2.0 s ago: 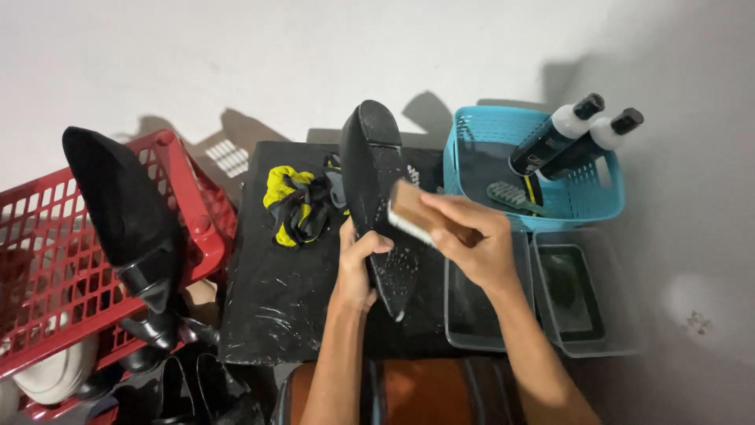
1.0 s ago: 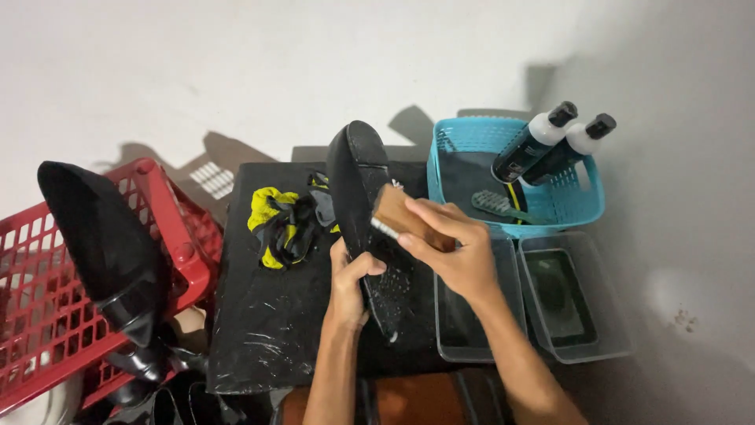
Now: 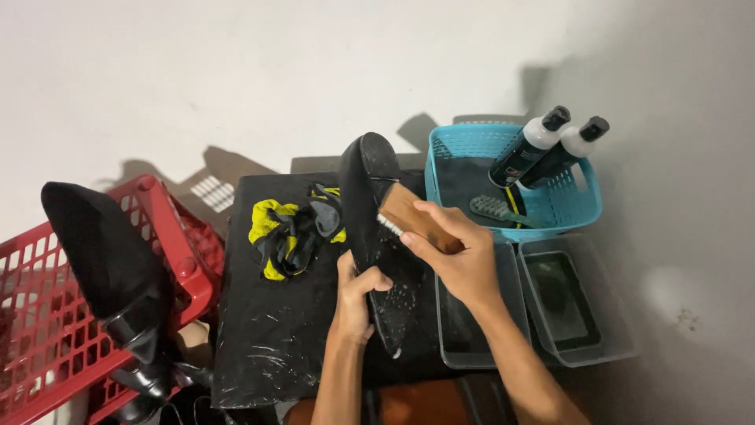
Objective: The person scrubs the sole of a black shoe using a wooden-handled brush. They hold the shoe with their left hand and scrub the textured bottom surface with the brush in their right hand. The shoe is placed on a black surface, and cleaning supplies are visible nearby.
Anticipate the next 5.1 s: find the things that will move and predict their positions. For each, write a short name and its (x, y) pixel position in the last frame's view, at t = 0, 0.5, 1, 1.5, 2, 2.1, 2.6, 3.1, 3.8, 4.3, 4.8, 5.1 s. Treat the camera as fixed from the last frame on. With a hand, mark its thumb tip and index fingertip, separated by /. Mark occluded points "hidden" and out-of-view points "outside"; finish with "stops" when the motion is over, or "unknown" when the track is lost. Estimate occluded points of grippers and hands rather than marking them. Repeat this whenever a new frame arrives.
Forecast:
black pointed shoe: (376, 242) (381, 244) (378, 245) (368, 239) (361, 240) stops
wooden scrub brush: (416, 220) (417, 215) (415, 218) (408, 221) (402, 224) (406, 222) (407, 222) (409, 221) (407, 225) (404, 224) stops
left hand: (391, 286)/(379, 255) (391, 284)/(384, 253) (392, 283)/(389, 253) (389, 280)/(383, 252) (385, 277)/(374, 247) (384, 276)/(373, 248) (381, 277)/(365, 244) (381, 278)/(371, 248) (385, 276)/(377, 265) (382, 277)/(377, 262) (378, 277)/(375, 259) (376, 275)/(372, 264)
right hand: (405, 239)/(421, 203) (401, 228)/(417, 193) (399, 235)/(415, 201) (393, 233)/(412, 201) (392, 237)/(405, 203) (396, 232)/(405, 201) (398, 231)/(408, 199) (396, 230)/(410, 197) (394, 234)/(410, 198) (395, 237)/(407, 203) stops

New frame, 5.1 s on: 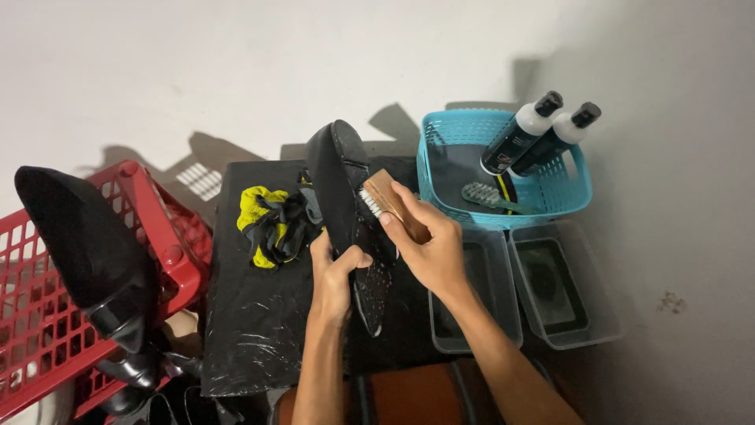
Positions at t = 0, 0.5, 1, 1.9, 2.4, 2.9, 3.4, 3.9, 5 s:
black pointed shoe: (348, 226) (347, 225) (356, 227) (307, 226) (321, 227) (303, 221) (298, 225) (307, 230) (311, 235)
wooden scrub brush: (393, 207) (392, 205) (398, 188) (364, 259) (373, 230) (360, 261) (356, 282) (367, 244) (367, 232)
left hand: (368, 260)/(365, 249) (367, 261)/(364, 251) (355, 272)/(351, 243) (310, 264)/(311, 219) (307, 214)/(333, 212) (294, 225)/(320, 208) (277, 238)/(309, 219) (321, 250)/(308, 238) (317, 258)/(318, 245)
right hand: (385, 219)/(394, 186) (383, 218)/(393, 183) (392, 201)/(399, 165) (367, 295)/(353, 246) (366, 252)/(369, 210) (361, 301)/(354, 237) (363, 317)/(344, 254) (368, 284)/(357, 229) (366, 252)/(369, 212)

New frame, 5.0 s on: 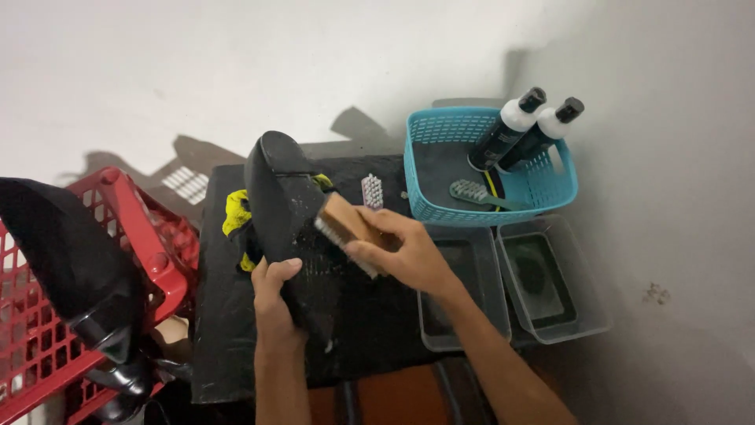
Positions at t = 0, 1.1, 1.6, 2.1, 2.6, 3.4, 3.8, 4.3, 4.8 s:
black pointed shoe: (295, 236) (311, 233) (311, 235) (317, 234) (311, 228) (332, 229) (342, 229) (340, 230) (305, 227)
wooden scrub brush: (352, 231) (357, 218) (354, 232) (362, 228) (363, 247) (385, 192) (376, 193) (377, 198) (358, 229)
left hand: (301, 260)/(303, 246) (330, 269)/(321, 271) (335, 269)/(325, 270) (352, 261)/(341, 265) (334, 260)/(320, 264) (346, 273)/(337, 271) (333, 277)/(321, 279) (331, 282)/(335, 264) (292, 270)/(302, 229)
right hand: (351, 252)/(354, 211) (352, 237)/(361, 197) (345, 245)/(352, 201) (359, 235)/(371, 207) (362, 271)/(365, 222) (378, 211)/(402, 165) (370, 214)/(391, 171) (368, 222)/(385, 177) (362, 261)/(359, 213)

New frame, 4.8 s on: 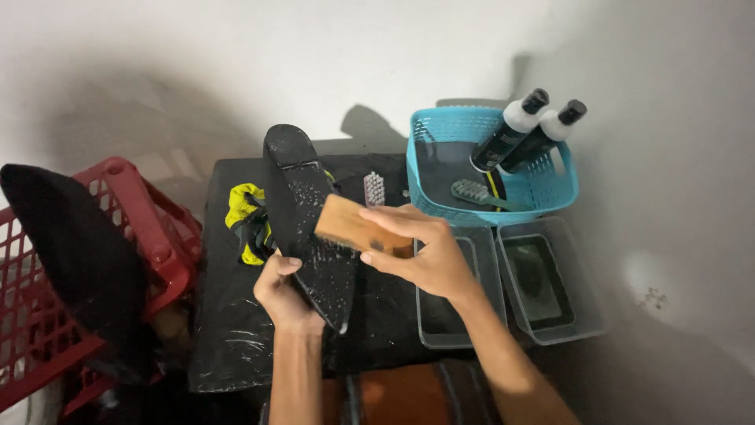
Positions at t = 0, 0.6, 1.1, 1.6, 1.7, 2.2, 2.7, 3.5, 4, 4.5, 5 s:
black pointed shoe: (308, 226) (302, 227) (293, 231) (304, 225) (303, 222) (304, 225) (304, 217) (311, 219) (306, 222) (301, 216) (308, 211)
wooden scrub brush: (361, 229) (353, 284) (344, 326) (347, 300) (346, 274) (360, 238) (348, 264) (351, 268) (355, 244) (347, 283) (360, 304)
left hand: (294, 268)/(305, 228) (290, 257)/(302, 239) (280, 235)/(312, 205) (287, 257)/(298, 250) (288, 259)/(296, 253) (296, 218)/(322, 227) (275, 207)/(321, 218) (298, 214)/(305, 230) (294, 200)/(306, 219) (286, 207)/(320, 212) (285, 199)/(327, 201)
right hand: (364, 260)/(363, 213) (367, 320)/(344, 258) (362, 348)/(324, 297) (359, 332)/(333, 272) (354, 313)/(336, 250) (363, 278)/(360, 215) (357, 303)/(342, 238) (353, 300)/(342, 241) (357, 278)/(355, 220) (355, 314)/(334, 258) (370, 327)/(341, 274)

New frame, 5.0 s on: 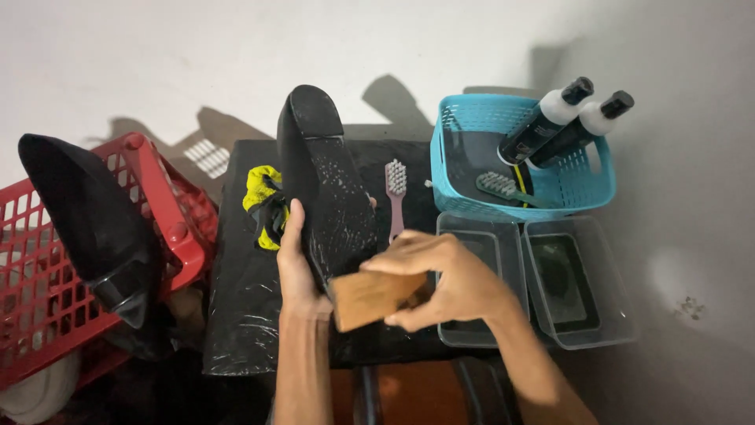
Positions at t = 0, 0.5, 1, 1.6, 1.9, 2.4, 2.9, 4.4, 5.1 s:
black pointed shoe: (327, 197) (316, 198) (337, 206) (366, 229) (364, 228) (353, 223) (358, 223) (344, 219) (320, 213)
wooden scrub brush: (377, 296) (390, 230) (408, 219) (430, 186) (431, 185) (407, 204) (408, 197) (408, 207) (374, 246)
left hand: (305, 183)/(347, 188) (286, 182)/(328, 185) (316, 193)/(336, 206) (366, 268)/(354, 268) (367, 266)/(354, 258) (360, 254)/(341, 270) (382, 257)/(346, 281) (341, 254)/(332, 262) (283, 231)/(317, 202)
right hand: (387, 320)/(360, 265) (387, 268)/(390, 206) (403, 253)/(411, 195) (416, 200)/(439, 164) (417, 200)/(441, 161) (400, 227)/(414, 182) (407, 218)/(423, 180) (414, 231)/(406, 186) (389, 280)/(371, 219)

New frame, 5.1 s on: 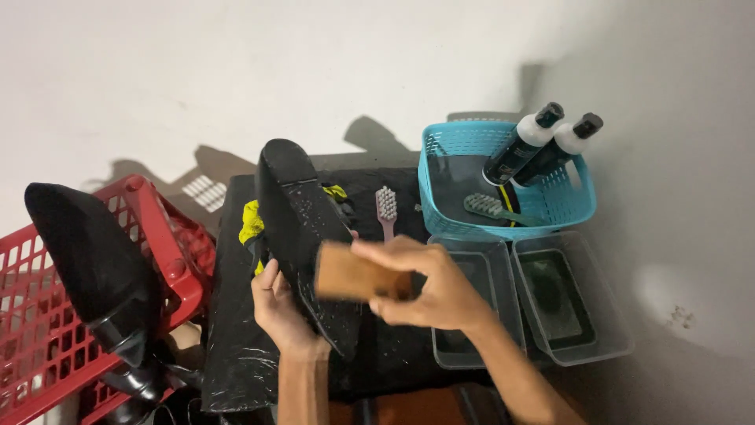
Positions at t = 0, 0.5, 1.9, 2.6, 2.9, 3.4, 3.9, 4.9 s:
black pointed shoe: (308, 244) (300, 244) (319, 257) (342, 273) (345, 267) (351, 269) (354, 281) (347, 277)
wooden scrub brush: (360, 274) (361, 297) (388, 244) (349, 160) (366, 160) (368, 170) (360, 189) (365, 180)
left hand: (273, 264)/(305, 234) (285, 262)/(319, 228) (321, 278)/(316, 270) (357, 326)/(356, 298) (358, 323)/(353, 320) (352, 337)/(355, 319) (354, 326)/(354, 321) (339, 326)/(345, 299)
right hand: (376, 306)/(355, 248) (381, 318)/(348, 270) (386, 265)/(384, 217) (348, 188)/(360, 146) (365, 194)/(375, 150) (369, 202)/(372, 158) (367, 221)/(363, 176) (371, 213)/(370, 173)

